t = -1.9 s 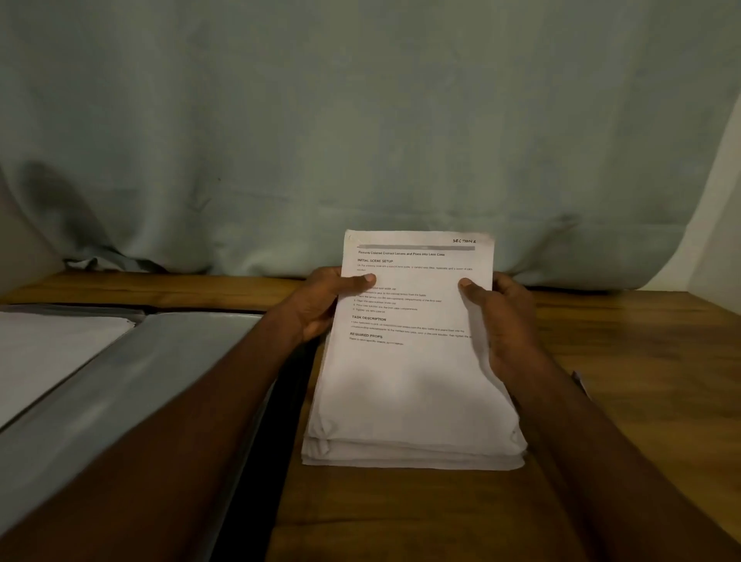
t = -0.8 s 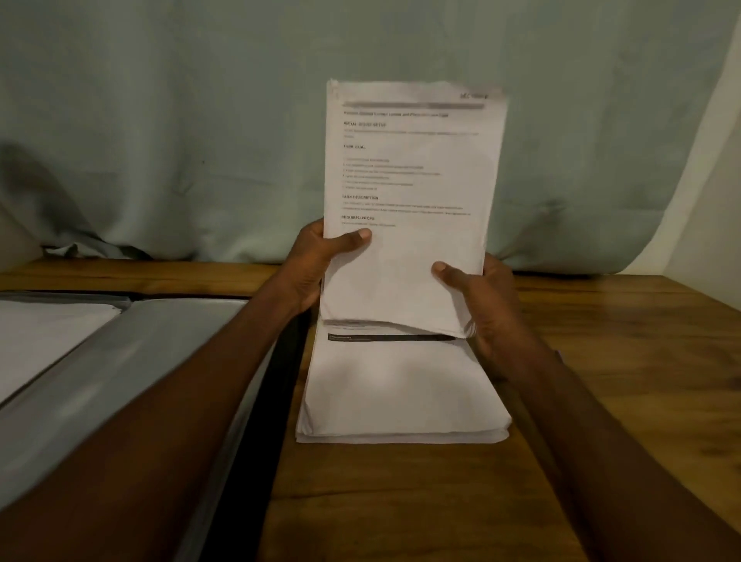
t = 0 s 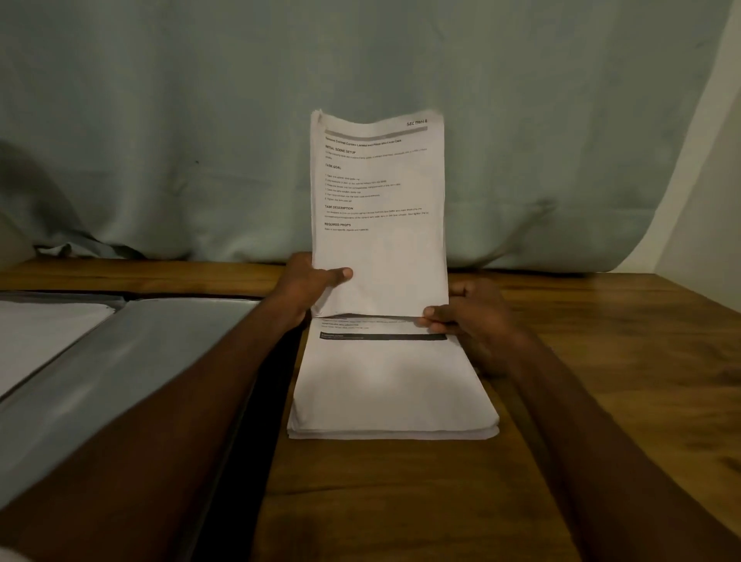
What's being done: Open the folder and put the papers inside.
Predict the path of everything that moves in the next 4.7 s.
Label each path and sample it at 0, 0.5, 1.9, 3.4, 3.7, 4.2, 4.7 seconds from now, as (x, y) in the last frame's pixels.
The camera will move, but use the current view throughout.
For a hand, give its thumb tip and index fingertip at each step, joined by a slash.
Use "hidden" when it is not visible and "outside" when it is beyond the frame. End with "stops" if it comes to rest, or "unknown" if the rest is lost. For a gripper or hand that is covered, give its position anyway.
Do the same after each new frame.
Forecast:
paper packet with gray header: (380, 218) (379, 221) (385, 218) (226, 176) (213, 191) (196, 211) (170, 229)
clear plastic sleeve: (122, 382) (122, 382) (122, 382) (118, 423) (119, 424) (111, 425) (109, 415)
left hand: (351, 272)/(342, 256) (350, 275)/(348, 257) (247, 282)/(248, 286) (172, 289)/(173, 285) (169, 289)/(173, 287) (175, 287)/(171, 284) (245, 286)/(242, 285)
right hand: (426, 314)/(430, 304) (448, 287)/(434, 273) (399, 268)/(407, 242) (268, 198)/(265, 164) (255, 204)/(251, 181) (239, 227)/(239, 214) (215, 252)/(217, 260)

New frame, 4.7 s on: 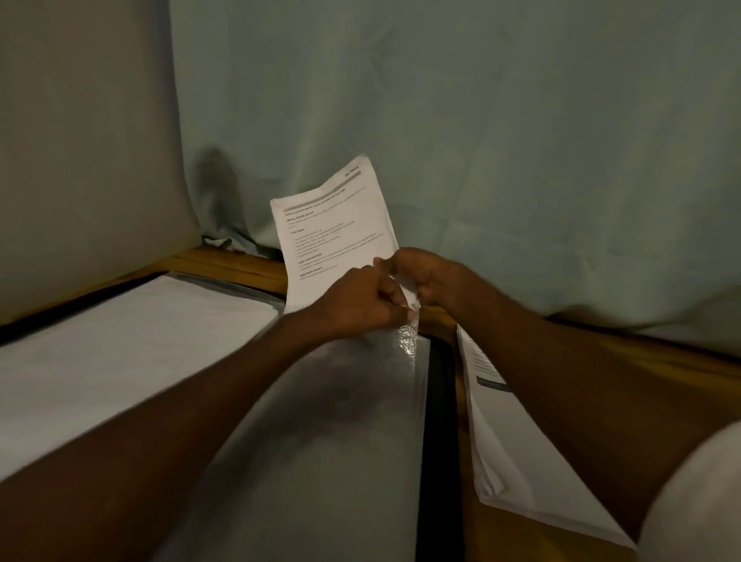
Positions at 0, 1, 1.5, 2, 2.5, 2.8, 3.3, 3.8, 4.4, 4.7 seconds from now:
paper packet with gray header: (338, 243) (343, 257) (348, 260) (348, 272) (348, 277) (352, 279) (353, 284) (365, 279) (378, 296) (372, 290)
clear plastic sleeve: (318, 429) (331, 452) (325, 449) (329, 454) (325, 462) (319, 460) (321, 462) (320, 460) (301, 459) (308, 455)
left hand: (410, 313)/(404, 310) (412, 302)/(413, 289) (409, 302)/(409, 287) (394, 301)/(405, 289) (403, 302)/(406, 286) (404, 319)/(419, 294) (407, 318)/(421, 287) (417, 307)/(427, 297) (359, 315)/(361, 313) (362, 320)/(364, 324)
right hand: (373, 272)/(371, 278) (414, 301)/(401, 296) (415, 312)/(411, 310) (414, 320)/(410, 316) (415, 324)/(413, 322) (411, 322)/(420, 331) (415, 325)/(419, 325) (420, 334)/(415, 317) (421, 309)/(420, 322) (413, 312)/(416, 313)

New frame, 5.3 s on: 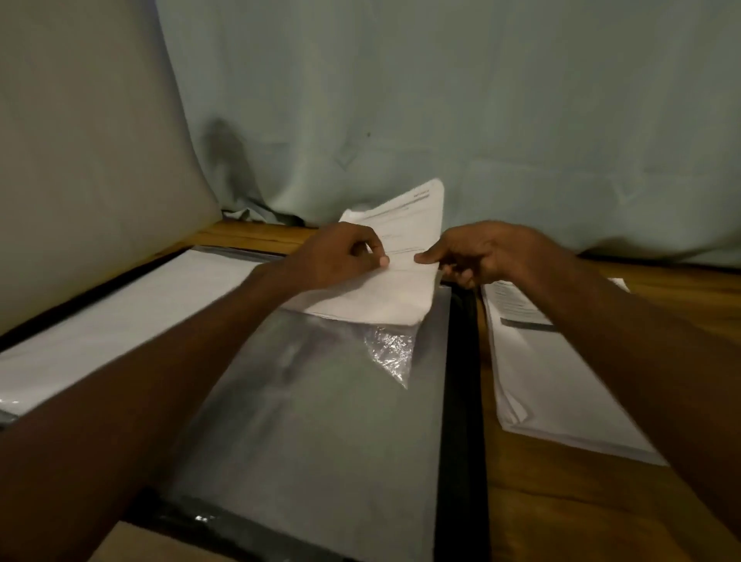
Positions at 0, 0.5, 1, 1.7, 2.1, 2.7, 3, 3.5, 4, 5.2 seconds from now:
paper packet with gray header: (388, 261) (374, 264) (377, 273) (364, 278) (357, 288) (346, 310) (336, 330) (340, 331) (335, 330) (324, 352)
clear plastic sleeve: (330, 388) (321, 384) (326, 378) (316, 375) (314, 376) (310, 374) (312, 379) (313, 375) (312, 369) (309, 376)
left hand: (385, 261)/(375, 262) (361, 265)/(360, 268) (359, 258)/(358, 259) (340, 254)/(346, 257) (337, 254)/(342, 257) (342, 257)/(344, 262) (342, 255)/(344, 260) (373, 262)/(368, 267) (359, 249)/(358, 254) (340, 264)/(337, 263)
right hand: (420, 267)/(425, 265) (419, 244)/(417, 242) (425, 248)/(420, 237) (419, 250)/(414, 237) (414, 250)/(422, 221) (422, 255)/(411, 236) (413, 253)/(399, 243) (418, 253)/(409, 245) (409, 271)/(401, 252) (404, 258)/(400, 253)

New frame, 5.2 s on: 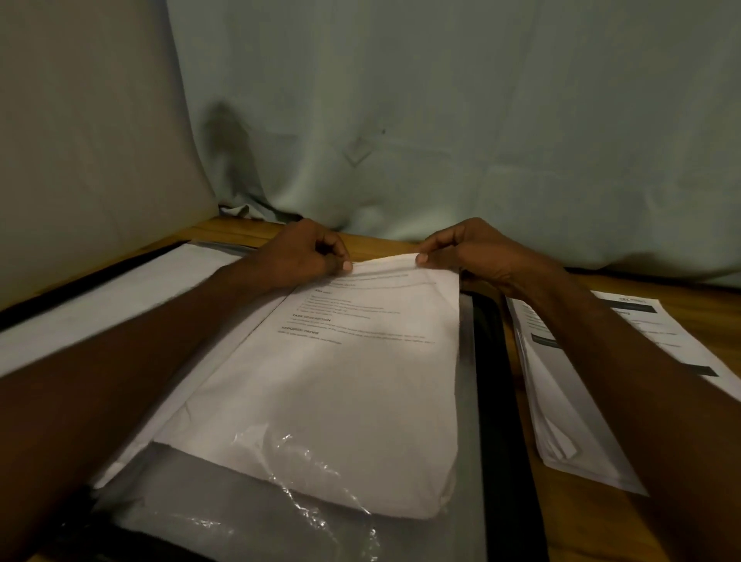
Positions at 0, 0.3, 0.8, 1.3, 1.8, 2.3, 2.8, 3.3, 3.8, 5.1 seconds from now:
paper packet with gray header: (342, 365) (328, 386) (325, 394) (349, 408) stops
clear plastic sleeve: (324, 394) (326, 392) (326, 400) (330, 402) (352, 420) stops
left hand: (350, 266)/(347, 265) (348, 265)/(347, 265) (348, 263)/(342, 263) (350, 261)/(341, 258) (337, 260)/(327, 245) (316, 263)/(321, 247) (317, 347)/(313, 311) (311, 349)/(305, 324) (313, 353)/(310, 330) (399, 408)/(391, 366)
right hand: (422, 263)/(416, 257) (408, 278)/(410, 282) (413, 265)/(415, 265) (414, 236)/(418, 237) (360, 281)/(358, 261) (352, 282)/(366, 267) (331, 379)/(351, 328) (300, 430)/(336, 362) (371, 448)/(423, 379) (454, 378)/(468, 355)

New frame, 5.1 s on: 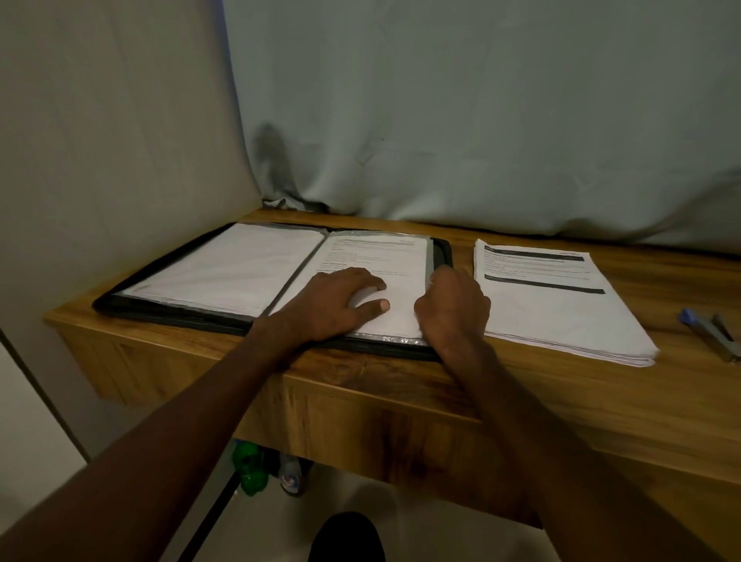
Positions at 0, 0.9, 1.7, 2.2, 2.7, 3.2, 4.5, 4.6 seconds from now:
paper packet with gray header: (365, 278) (359, 277) (301, 225) (236, 255) (247, 268) stops
clear plastic sleeve: (365, 283) (359, 280) (298, 229) (233, 259) (245, 271) stops
left hand: (387, 303)/(385, 287) (368, 278)/(375, 276) (235, 197)/(233, 215) (133, 261)/(133, 268) (225, 265)/(203, 232) (272, 284)/(254, 262) (387, 258)/(372, 253) (394, 249)/(373, 252)
right hand: (423, 293)/(433, 281) (412, 274)/(409, 245) (379, 269)/(374, 269) (229, 280)/(234, 258) (262, 260)/(262, 249) (284, 261)/(277, 252) (415, 251)/(416, 249) (416, 248)/(418, 242)

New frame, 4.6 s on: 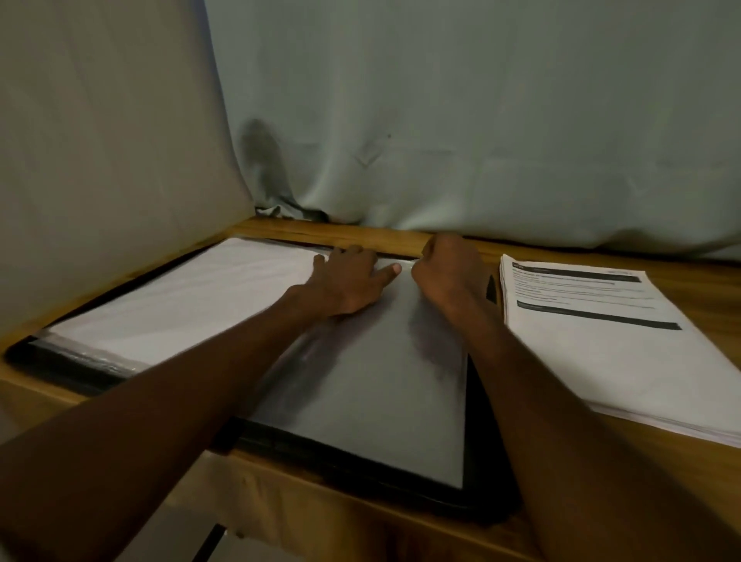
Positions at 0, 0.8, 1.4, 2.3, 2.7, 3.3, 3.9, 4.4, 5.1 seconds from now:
paper packet with black bars: (611, 334) (611, 334) (597, 328) (579, 283) (593, 222) (671, 176) (666, 177) (553, 175) (563, 165)
left hand: (398, 267)/(374, 268) (524, 270)/(489, 290) (517, 259)/(517, 260) (488, 228)/(490, 222) (511, 213)/(510, 206) (531, 258)/(523, 261) (525, 219)/(517, 232) (490, 221)/(478, 215) (494, 215)/(484, 205)
right hand: (425, 265)/(427, 258) (611, 298)/(622, 288) (644, 273)/(659, 268) (634, 232)/(635, 225) (637, 211)/(637, 210) (684, 220)/(700, 208) (689, 221)/(706, 213) (581, 262)/(580, 244) (611, 251)/(601, 228)

